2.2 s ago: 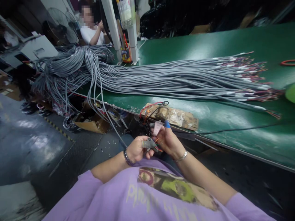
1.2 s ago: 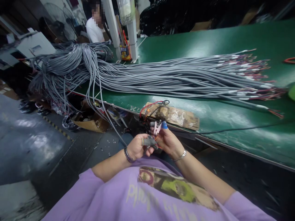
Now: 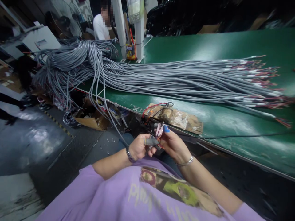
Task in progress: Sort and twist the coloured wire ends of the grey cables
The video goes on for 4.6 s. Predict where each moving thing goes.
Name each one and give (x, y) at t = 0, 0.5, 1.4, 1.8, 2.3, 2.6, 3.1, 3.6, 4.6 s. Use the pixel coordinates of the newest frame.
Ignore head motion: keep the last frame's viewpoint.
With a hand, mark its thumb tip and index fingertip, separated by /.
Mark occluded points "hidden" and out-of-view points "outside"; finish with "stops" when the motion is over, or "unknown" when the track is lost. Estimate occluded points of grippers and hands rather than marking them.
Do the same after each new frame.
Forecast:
small bunch of grey cables with coloured wire ends: (151, 139) (152, 144) (152, 141) (152, 143) (151, 140) (152, 140) (151, 143) (152, 145) (152, 141)
left hand: (159, 141)/(156, 143) (159, 144)/(155, 147) (160, 140)/(155, 143) (160, 142)/(155, 146) (159, 139)/(154, 143) (160, 139)/(155, 144) (159, 142)/(154, 146) (164, 149)/(157, 152) (161, 141)/(157, 144)
right hand: (161, 125)/(157, 129) (166, 125)/(157, 131) (162, 125)/(156, 130) (167, 122)/(157, 128) (165, 125)/(159, 133) (163, 124)/(156, 127) (168, 129)/(156, 136) (156, 144)/(156, 147) (165, 125)/(160, 133)

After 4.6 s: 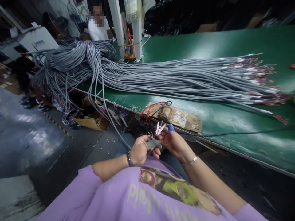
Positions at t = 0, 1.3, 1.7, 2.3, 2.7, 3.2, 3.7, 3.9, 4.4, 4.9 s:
small bunch of grey cables with coloured wire ends: (152, 140) (149, 137) (150, 138) (152, 146) (150, 142) (148, 142) (147, 142) (147, 141) (146, 140) (146, 139)
left hand: (160, 140)/(156, 143) (157, 135)/(152, 140) (159, 136)/(154, 142) (166, 154)/(157, 154) (157, 141)/(151, 146) (154, 141)/(151, 146) (154, 140)/(150, 145) (154, 140)/(150, 145) (152, 138)/(148, 143) (152, 138)/(148, 143)

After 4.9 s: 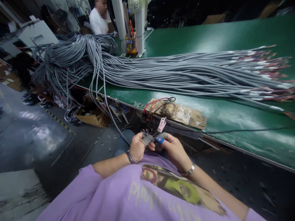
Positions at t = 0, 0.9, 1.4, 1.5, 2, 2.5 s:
small bunch of grey cables with coloured wire ends: (148, 136) (153, 133) (153, 135) (152, 137) (154, 143) (149, 137)
left hand: (154, 135)/(150, 140) (161, 132)/(157, 137) (161, 135)/(156, 141) (160, 135)/(155, 141) (166, 145)/(158, 146) (156, 136)/(152, 141)

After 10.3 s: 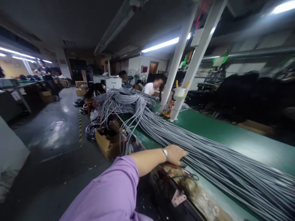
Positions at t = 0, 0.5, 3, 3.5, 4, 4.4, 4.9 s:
thick bunch of grey cables with coloured wire ends: hidden hidden (139, 146) (138, 180) (138, 191) (139, 186) (140, 182)
left hand: (181, 163)/(185, 155) (178, 160)/(181, 154) (134, 147)/(137, 149) (125, 168)/(133, 164) unknown

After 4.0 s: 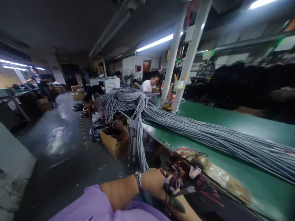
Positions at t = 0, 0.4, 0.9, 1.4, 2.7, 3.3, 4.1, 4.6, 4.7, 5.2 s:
thick bunch of grey cables with coloured wire ends: (159, 178) (158, 174) (158, 170) (161, 167) (163, 175) (156, 170) (167, 163) (170, 171) (173, 172) (174, 172)

